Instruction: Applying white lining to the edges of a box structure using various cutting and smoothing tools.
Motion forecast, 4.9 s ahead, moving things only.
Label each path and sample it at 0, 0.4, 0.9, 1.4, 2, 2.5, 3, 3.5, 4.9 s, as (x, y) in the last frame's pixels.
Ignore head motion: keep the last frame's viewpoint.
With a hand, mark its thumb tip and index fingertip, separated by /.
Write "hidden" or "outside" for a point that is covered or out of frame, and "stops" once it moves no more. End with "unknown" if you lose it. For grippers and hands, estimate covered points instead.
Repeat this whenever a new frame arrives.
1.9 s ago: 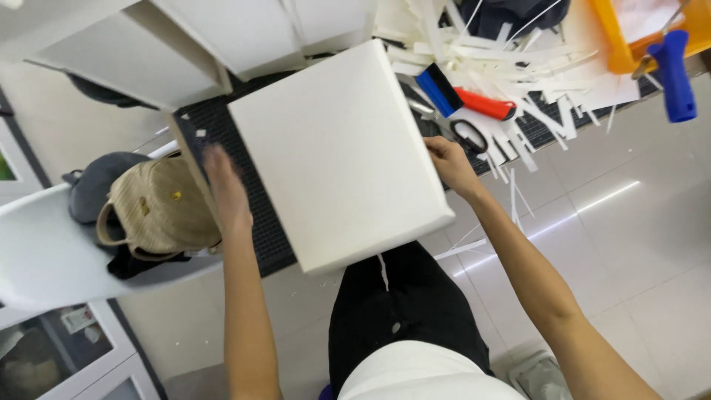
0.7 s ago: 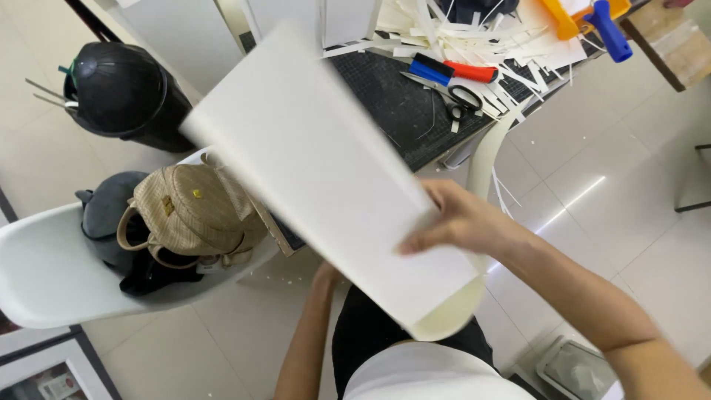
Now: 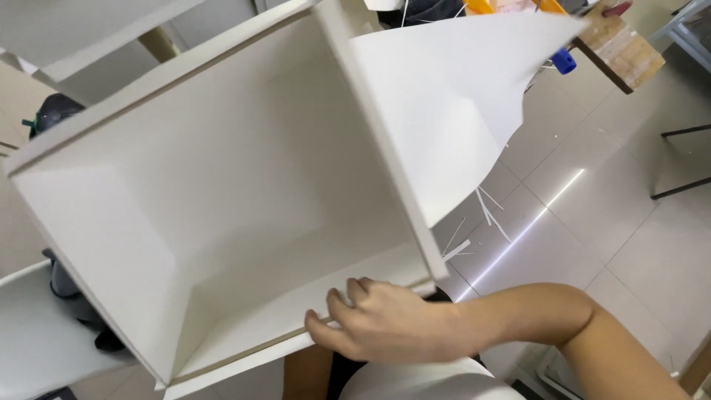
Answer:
white box: (228, 200) (258, 247) (252, 228) (252, 228) (252, 228) (252, 228) (252, 228) (250, 215) (256, 201)
large white lining sheet: (450, 106) (424, 110) (423, 84) (435, 73) (357, 68) (385, 36) stops
red utility knife: hidden hidden hidden hidden (413, 105) (527, 116) (306, 137) (296, 142) (306, 132)
left hand: (356, 329)/(358, 309) (351, 314)/(357, 302) (303, 194)/(301, 191) (453, 155)/(431, 114) (435, 153)/(416, 125) (334, 147)/(292, 149) (301, 122)/(268, 118) (310, 179)/(287, 146) (324, 170)/(298, 134)
right hand: (337, 318)/(315, 311) (326, 260)/(331, 262) (459, 91)/(464, 80) (490, 60)/(499, 57) (431, 109)/(421, 89) (515, 112)/(517, 115) (314, 131)/(305, 113) (299, 133)/(291, 122) (309, 124)/(301, 111)

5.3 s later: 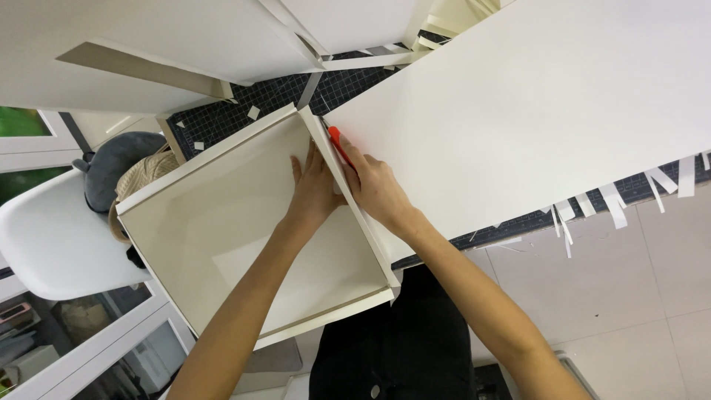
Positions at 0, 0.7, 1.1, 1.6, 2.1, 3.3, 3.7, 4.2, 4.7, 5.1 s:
white box: (258, 228) (255, 230) (256, 227) (257, 222) (257, 220) (254, 223) (247, 255) (277, 222) (287, 230) (282, 223)
large white lining sheet: (528, 117) (528, 117) (528, 117) (528, 117) (528, 117) (577, 159) (549, 146) stops
red utility knife: (340, 147) (336, 142) (353, 172) (377, 213) (397, 252) (468, 172) (492, 161) (393, 182) (359, 146) (348, 134)
left hand: (357, 203)/(335, 139) (355, 210)/(335, 142) (357, 209)/(335, 141) (360, 208)/(333, 140) (356, 207)/(333, 140) (206, 173)/(190, 167) (175, 261)/(162, 270) (235, 293)/(218, 285) (327, 241)/(289, 202) (375, 206)/(344, 138)
right hand: (343, 164)/(336, 137) (347, 168)/(337, 139) (365, 199)/(355, 170) (389, 243)/(379, 215) (407, 284)/(404, 255) (473, 197)/(471, 168) (490, 181)/(504, 156) (392, 208)/(400, 175) (367, 169)/(364, 138) (358, 159)/(350, 129)

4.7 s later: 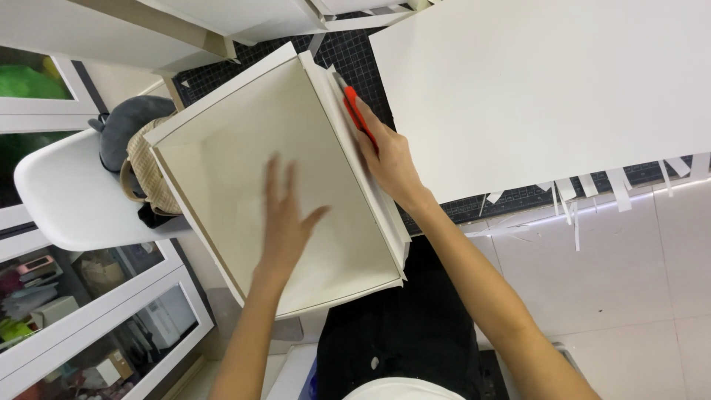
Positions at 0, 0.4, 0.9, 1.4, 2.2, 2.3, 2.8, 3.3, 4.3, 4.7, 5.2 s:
white box: (278, 187) (277, 183) (275, 183) (274, 179) (282, 181) (285, 178) (275, 170) (273, 166) (272, 169) (261, 186) (245, 289)
red utility knife: (354, 108) (344, 96) (340, 93) (364, 142) (413, 221) (421, 223) (415, 203) (387, 178) (460, 223) (499, 122) (499, 122)
left hand: (319, 204)/(283, 161) (370, 174)/(342, 103) (371, 164)/(342, 97) (373, 164)/(344, 105) (370, 189)/(351, 135) (386, 251)/(374, 204) (383, 262)/(396, 236) (383, 230)/(373, 179) (351, 198)/(345, 171) (361, 215)/(344, 179) (263, 378)/(251, 324)
right hand: (361, 132)/(359, 99) (354, 122)/(346, 90) (356, 125)/(343, 91) (378, 176)/(369, 146) (420, 237)/(416, 204) (428, 235)/(429, 200) (421, 222)/(421, 190) (405, 210)/(393, 178) (464, 244)/(461, 208) (454, 186)/(465, 152) outside/(355, 317)

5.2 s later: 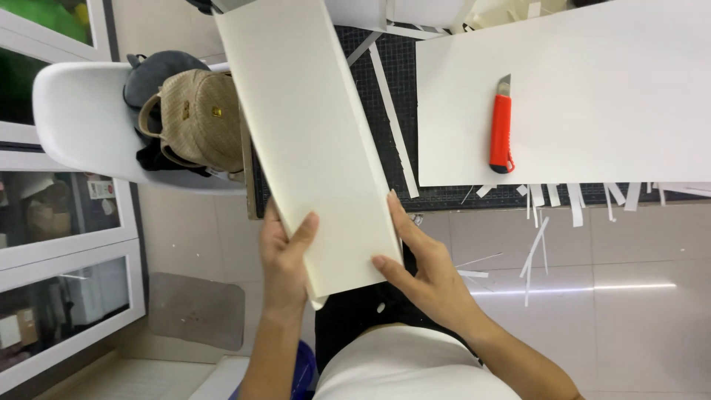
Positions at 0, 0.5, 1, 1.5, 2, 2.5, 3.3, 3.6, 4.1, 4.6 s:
left hand: (314, 213)/(305, 182) (326, 211)/(313, 184) (327, 214)/(314, 186) (322, 209)/(313, 187) (321, 215)/(310, 188) stops
right hand: (378, 261)/(389, 197) (415, 240)/(400, 206) (412, 214)/(396, 190) (395, 190)/(385, 169) (385, 182)/(379, 157) (379, 172)/(372, 142) (354, 112)/(345, 101) (349, 94)/(338, 87) (321, 60)/(322, 57) (312, 26)/(324, 60)

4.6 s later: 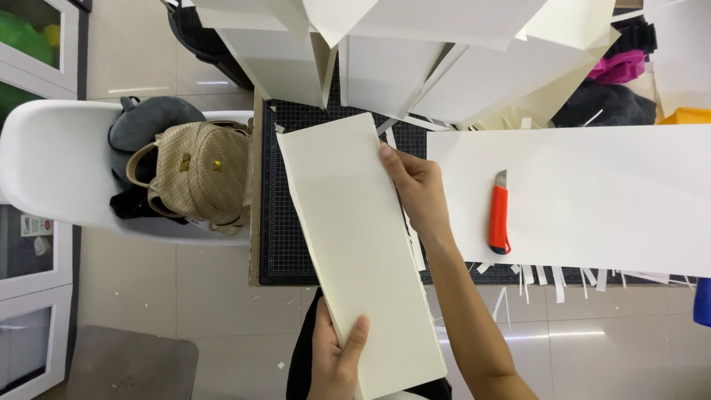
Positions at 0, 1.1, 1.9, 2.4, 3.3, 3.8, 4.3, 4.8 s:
white box: (361, 256) (365, 259) (322, 238) (378, 254) (381, 250) (388, 259) (368, 268) (349, 248)
large white lining sheet: (572, 198) (572, 198) (620, 206) outside outside (625, 292) stops
black-handled scissors: hidden hidden hidden hidden (507, 239) (509, 236) (521, 320) outside
left hand: (364, 318)/(354, 286) (366, 319)/(358, 290) (262, 278)/(261, 262) (371, 284)/(332, 248) (379, 286)/(330, 245) (382, 291)/(340, 252) (379, 313)/(352, 256) (366, 306)/(334, 248)
right hand: (386, 147)/(388, 172) (377, 106)/(414, 154) (627, 274)/(613, 288) outside (630, 166)/(635, 169) (506, 260)/(512, 238) (520, 345)/(532, 309) outside/(500, 382)

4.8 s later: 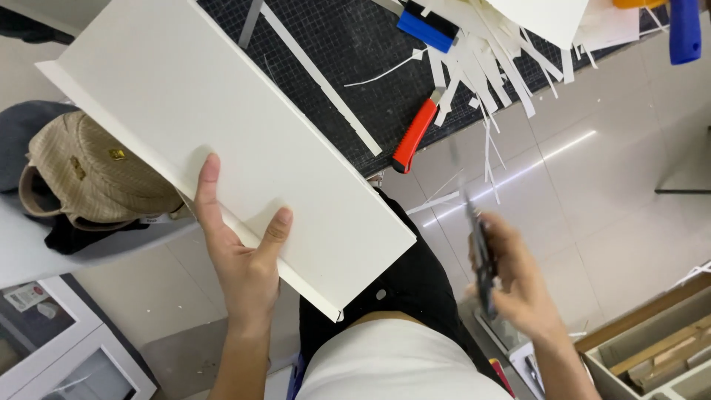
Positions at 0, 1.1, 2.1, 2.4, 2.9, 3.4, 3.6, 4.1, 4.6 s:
black-handled scissors: (478, 244) (472, 280) (459, 278) (460, 275) (445, 256) (437, 249) (437, 249) (439, 250) (421, 231)
right hand: (463, 275)/(482, 211) (467, 332)/(471, 263) (468, 338)/(473, 288) (480, 331)/(482, 292) (454, 315)/(459, 266) (444, 311)/(450, 261) (449, 313)/(453, 263) (457, 309)/(455, 267) (426, 295)/(433, 241)

